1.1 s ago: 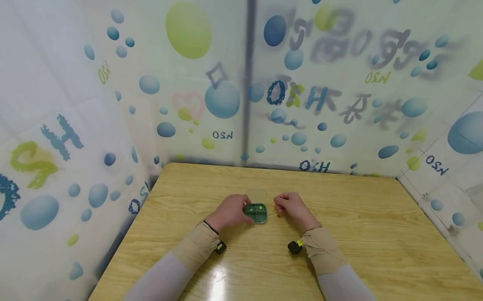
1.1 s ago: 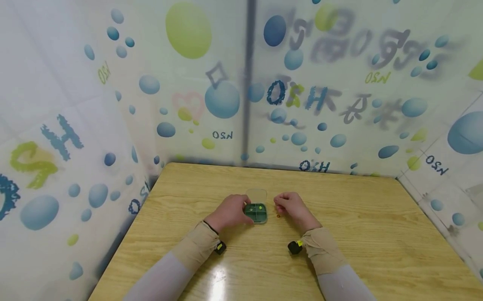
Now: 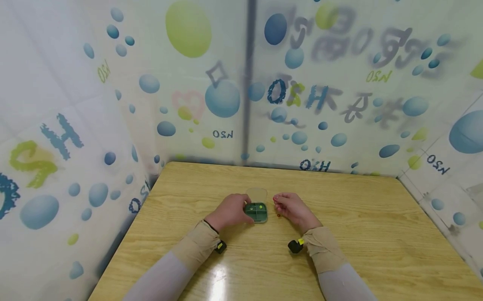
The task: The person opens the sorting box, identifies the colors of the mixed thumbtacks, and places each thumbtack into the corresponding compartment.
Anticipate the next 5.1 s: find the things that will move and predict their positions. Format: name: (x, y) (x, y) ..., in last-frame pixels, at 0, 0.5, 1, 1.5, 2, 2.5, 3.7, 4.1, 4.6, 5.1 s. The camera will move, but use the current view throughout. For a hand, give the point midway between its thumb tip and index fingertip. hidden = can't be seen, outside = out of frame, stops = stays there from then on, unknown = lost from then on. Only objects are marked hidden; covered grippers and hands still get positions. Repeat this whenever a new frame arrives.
pink thumbtack: (275, 203) (277, 200) (280, 193) (288, 188) (300, 185) (302, 185) (268, 195) (257, 205) (254, 209) (253, 211)
right hand: (269, 199) (271, 196) (275, 193) (286, 186) (297, 183) (299, 183) (264, 196) (253, 206) (249, 210) (249, 212)

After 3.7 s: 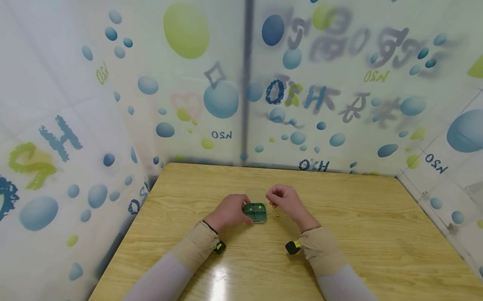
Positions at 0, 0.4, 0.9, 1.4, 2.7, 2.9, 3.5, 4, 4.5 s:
pink thumbtack: (267, 196) (256, 205) (253, 209) (253, 211) (252, 212) stops
right hand: (263, 196) (252, 206) (249, 210) (249, 212) (249, 212) (249, 211) (254, 209) stops

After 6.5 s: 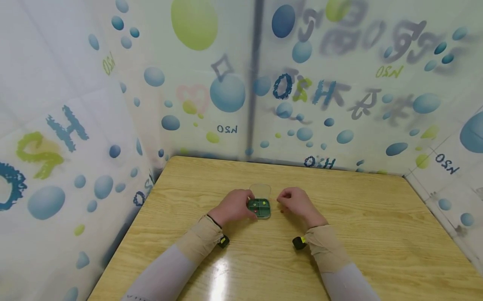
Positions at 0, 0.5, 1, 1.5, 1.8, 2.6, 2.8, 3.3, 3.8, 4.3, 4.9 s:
red thumbtack: (281, 212) (281, 211) (282, 211) (282, 208) (281, 201) (283, 186) (284, 185) (292, 184) (298, 184) (304, 185) (283, 191)
right hand: (274, 200) (278, 210) (278, 212) (279, 208) (278, 202) (279, 186) (281, 186) (290, 184) (295, 185) (300, 185) (279, 190)

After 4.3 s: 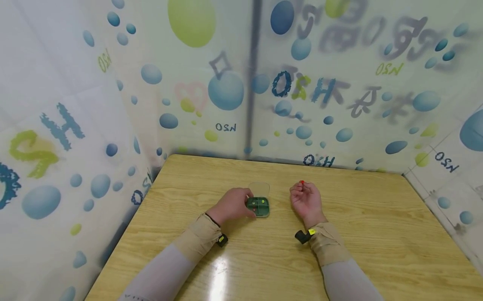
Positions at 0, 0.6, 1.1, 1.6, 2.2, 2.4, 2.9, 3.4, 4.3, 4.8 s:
red thumbtack: (303, 183) (282, 190) (272, 195) (267, 201) (263, 208) (263, 208) (263, 210) (263, 210) hidden hidden
left hand: (250, 209) (251, 209) (250, 209) (251, 209) (251, 209) (251, 209) (250, 209) (251, 209) (248, 195) (248, 195)
right hand: (299, 184) (278, 188) (268, 195) (263, 203) (260, 210) (259, 210) (259, 208) (264, 201) (266, 192) (264, 193)

